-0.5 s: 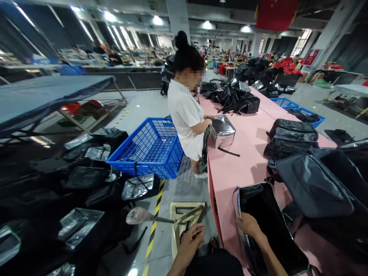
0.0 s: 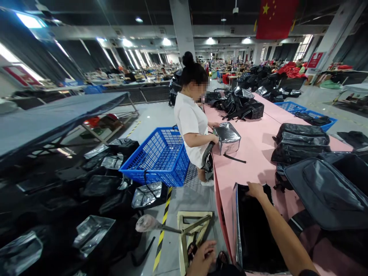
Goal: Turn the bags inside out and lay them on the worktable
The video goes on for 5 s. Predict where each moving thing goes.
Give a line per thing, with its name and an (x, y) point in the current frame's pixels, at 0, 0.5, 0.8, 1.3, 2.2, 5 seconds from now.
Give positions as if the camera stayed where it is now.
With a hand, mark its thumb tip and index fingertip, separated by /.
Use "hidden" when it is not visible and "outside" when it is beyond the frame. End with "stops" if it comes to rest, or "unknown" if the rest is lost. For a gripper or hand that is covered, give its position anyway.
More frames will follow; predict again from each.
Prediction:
black foil-lined insulated bag: (259, 228) (250, 220) (233, 208) (187, 243) (126, 243) (142, 264)
left hand: (218, 250)/(217, 245) (208, 246)/(209, 240) (214, 221)/(205, 196) (169, 246)/(163, 209) outside/(118, 247) unknown
right hand: (248, 193)/(247, 183) (250, 188)/(252, 189) (237, 176)/(245, 173) (179, 212)/(193, 197) (102, 244)/(132, 222) (149, 253)/(138, 228)

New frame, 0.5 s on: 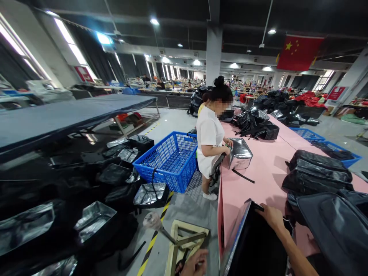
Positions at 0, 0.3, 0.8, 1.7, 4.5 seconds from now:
black foil-lined insulated bag: (253, 245) (240, 224) (195, 244) (137, 230) (147, 256)
left hand: (209, 260)/(208, 254) (222, 231)/(215, 204) (176, 243)/(177, 206) (97, 270)/(126, 233) unknown
right hand: (257, 209)/(260, 210) (248, 191)/(256, 190) (195, 210)/(206, 201) (120, 224)/(146, 211) (155, 247)/(148, 219)

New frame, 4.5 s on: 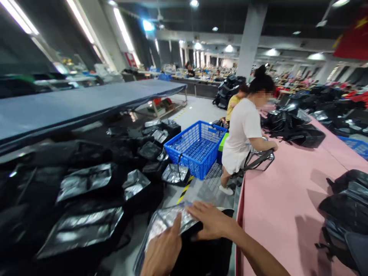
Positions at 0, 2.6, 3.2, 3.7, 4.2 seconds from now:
black foil-lined insulated bag: (187, 242) (196, 220) (189, 216) (194, 222) (195, 222)
right hand: (193, 235)/(187, 206) (209, 202)/(211, 200) (197, 218)/(203, 205) (207, 202)/(206, 197) (211, 211)/(209, 206)

